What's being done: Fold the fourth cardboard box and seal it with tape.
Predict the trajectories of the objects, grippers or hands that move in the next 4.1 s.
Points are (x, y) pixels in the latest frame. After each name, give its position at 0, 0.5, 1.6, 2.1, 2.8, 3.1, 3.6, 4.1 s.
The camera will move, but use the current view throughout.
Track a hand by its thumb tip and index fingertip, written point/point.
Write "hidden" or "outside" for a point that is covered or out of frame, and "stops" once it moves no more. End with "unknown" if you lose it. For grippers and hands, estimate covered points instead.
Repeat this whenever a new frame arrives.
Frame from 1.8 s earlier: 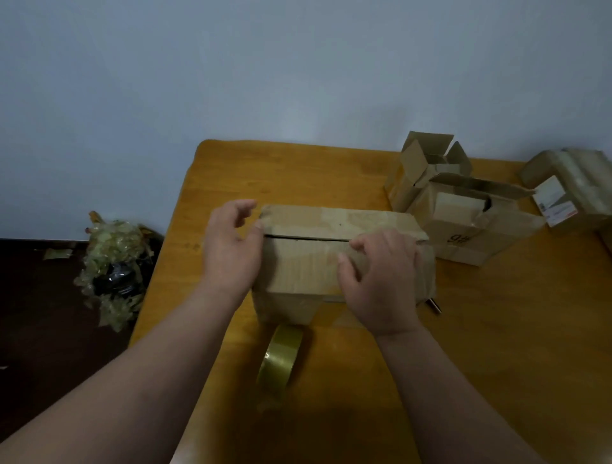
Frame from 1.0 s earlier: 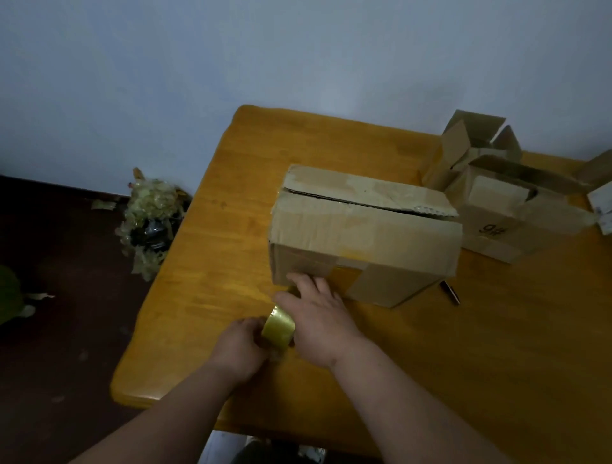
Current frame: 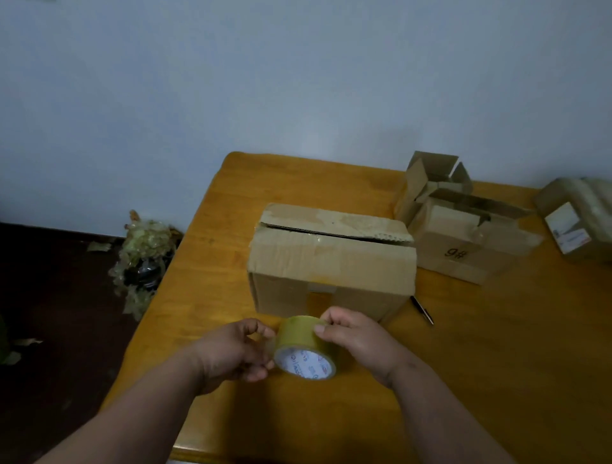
roll of packing tape: (306, 348) (384, 377) (396, 365) (407, 360) (397, 359) stops
metal pen: (422, 310) (422, 310) (422, 310) (422, 310) (411, 302) (433, 322) (359, 393) (349, 380)
left hand: (263, 366)/(271, 339) (272, 360)/(275, 356) (268, 350)/(279, 354) (282, 369)/(287, 373) (283, 366)/(283, 371) (284, 366)/(285, 368) (289, 362)/(290, 371) (295, 375)/(296, 385)
right hand: (311, 327)/(321, 337) (352, 359)/(365, 361) (350, 364)/(346, 359) (355, 371)/(362, 324) (413, 317)/(415, 312) (431, 332)/(426, 337) (361, 401)/(356, 397) (362, 398)/(352, 388)

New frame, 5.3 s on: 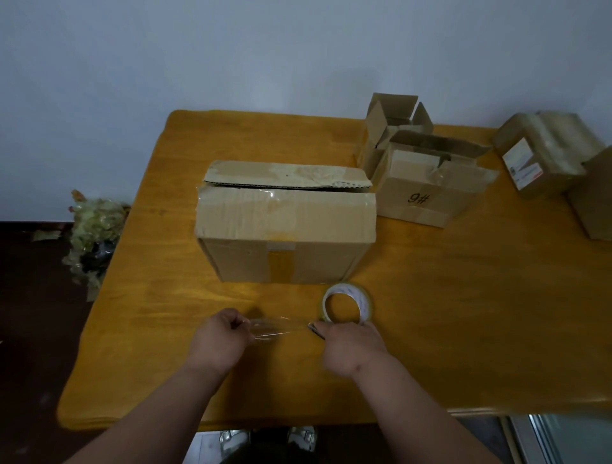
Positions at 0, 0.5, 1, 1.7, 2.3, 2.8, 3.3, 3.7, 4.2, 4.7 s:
metal pen: (317, 331) (317, 329) (327, 325) (313, 347) stops
cut strip of clear tape: hidden hidden (257, 317) (282, 300) (282, 289) (283, 287) (280, 253) (273, 227) (273, 207) (260, 236)
left hand: (246, 325)/(251, 329) (245, 331)/(252, 334) (224, 317)/(227, 322) (250, 294)/(253, 304) (248, 290)/(251, 297) (244, 278)/(248, 288) (242, 251)/(250, 256) (235, 216)/(240, 226) (238, 190)/(243, 199) (231, 216)/(239, 197)
right hand: (331, 346)/(310, 320) (331, 340)/(316, 331) (340, 333)/(335, 325) (324, 334)/(310, 319) (313, 280)/(304, 275) (314, 267)/(300, 281) (312, 240)/(308, 246) (305, 210)/(302, 217) (305, 191)/(300, 197) (291, 248)/(289, 225)

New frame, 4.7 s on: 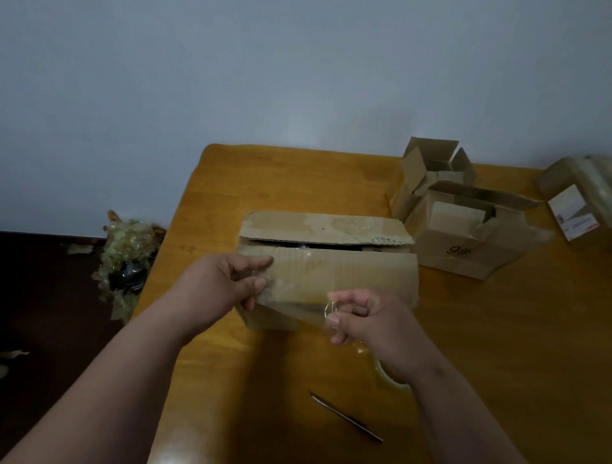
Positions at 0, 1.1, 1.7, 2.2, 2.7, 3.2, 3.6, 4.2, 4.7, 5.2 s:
large cardboard box: (327, 271) (327, 271) (325, 272) (325, 270) (326, 260) (327, 261) (324, 264) (319, 262) stops
cut strip of clear tape: (295, 301) (312, 276) (311, 274) (309, 276) (312, 269) (316, 269) (306, 274) (295, 268) (304, 268) (304, 268)
left hand: (266, 278)/(275, 258) (318, 227)/(316, 226) (321, 227)/(326, 215) (323, 249)/(324, 220) (318, 228)/(321, 213) (315, 226)/(312, 246) (302, 247)/(315, 238) (293, 292)/(289, 255) (300, 296)/(284, 261) (274, 293)/(279, 251)
right hand: (327, 317)/(325, 289) (306, 311)/(310, 308) (296, 309)/(312, 310) (318, 323)/(315, 330) (311, 312)/(309, 304) (325, 250)/(322, 242) (317, 280)/(321, 248) (309, 308)/(302, 261) (303, 291)/(312, 271) (359, 304)/(353, 266)

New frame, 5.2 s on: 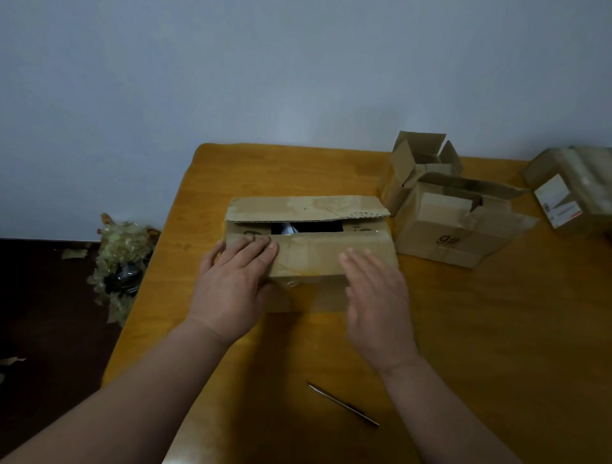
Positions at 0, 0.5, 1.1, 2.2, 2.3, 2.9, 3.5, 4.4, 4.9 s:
large cardboard box: (309, 253) (308, 254) (308, 254) (308, 254) (308, 254) (308, 254) (309, 248) (303, 248) (296, 247)
roll of packing tape: (393, 339) (400, 345) (408, 368) (243, 390) (162, 350) (88, 134) (73, 119) (176, 159) (245, 190)
left hand: (270, 285)/(273, 243) (294, 354)/(297, 326) (352, 353)/(339, 314) (153, 262)/(157, 272) (134, 244)/(134, 254) (209, 233)/(211, 232) (228, 235)/(221, 238) (257, 243)/(248, 215) (255, 247)/(245, 208)
right hand: (352, 293)/(345, 256) (372, 369)/(376, 339) (387, 386)/(379, 373) (269, 301)/(304, 302) (267, 267)/(302, 275) (223, 171)/(260, 184) (215, 157)/(243, 174) (262, 169)/(286, 194) (280, 197)/(299, 202)

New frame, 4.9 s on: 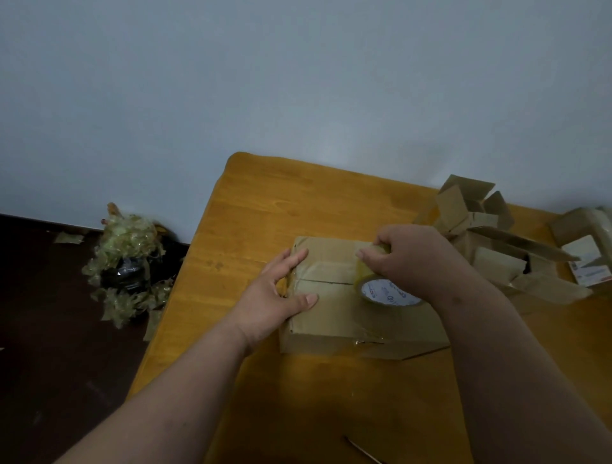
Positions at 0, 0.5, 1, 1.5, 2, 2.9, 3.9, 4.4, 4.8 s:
large cardboard box: (366, 301) (369, 301) (380, 300) (403, 300) (408, 304) (410, 302) (382, 286) (440, 329) (455, 352)
roll of packing tape: (391, 277) (386, 269) (390, 273) (487, 286) (517, 309) (491, 314) (485, 295) (405, 238) (448, 268)
left hand: (321, 295)/(309, 247) (304, 261)/(309, 241) (378, 310)/(333, 246) (390, 300)/(357, 242) (413, 314)/(369, 248) (459, 330)/(424, 266) (463, 333)/(458, 258) (394, 290)/(383, 245) (394, 294)/(420, 263)
right hand: (357, 247)/(381, 258) (400, 243)/(394, 258) (401, 252)/(408, 274) (491, 268)/(483, 278) (494, 276)/(514, 293) (464, 287)/(476, 294) (517, 276)/(475, 273) (402, 252)/(406, 224) (455, 287)/(478, 239)

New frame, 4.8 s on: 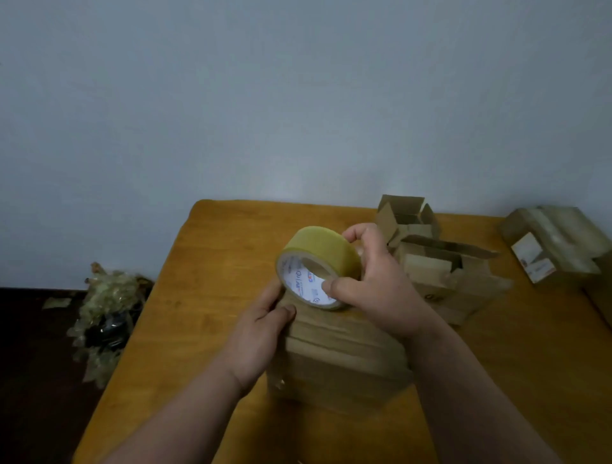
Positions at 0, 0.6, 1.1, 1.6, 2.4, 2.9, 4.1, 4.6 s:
large cardboard box: (339, 342) (344, 341) (347, 342) (349, 341) (293, 315) (322, 351) (321, 358) (323, 359)
roll of packing tape: (318, 268) (456, 337) (491, 358) (470, 365) (363, 291) (258, 330) (372, 337) (460, 347)
left hand: (294, 299)/(303, 268) (295, 300)/(307, 264) (297, 296)/(311, 261) (300, 295)/(312, 260) (238, 274)/(220, 259) (232, 361)/(243, 308) (268, 352)/(251, 297) (276, 353)/(255, 297)
right hand: (325, 283)/(338, 240) (465, 334)/(444, 271) (472, 335)/(464, 303) (442, 351)/(437, 324) (392, 299)/(370, 279) (251, 319)/(266, 320) (376, 327)/(380, 325) (419, 332)/(437, 333)

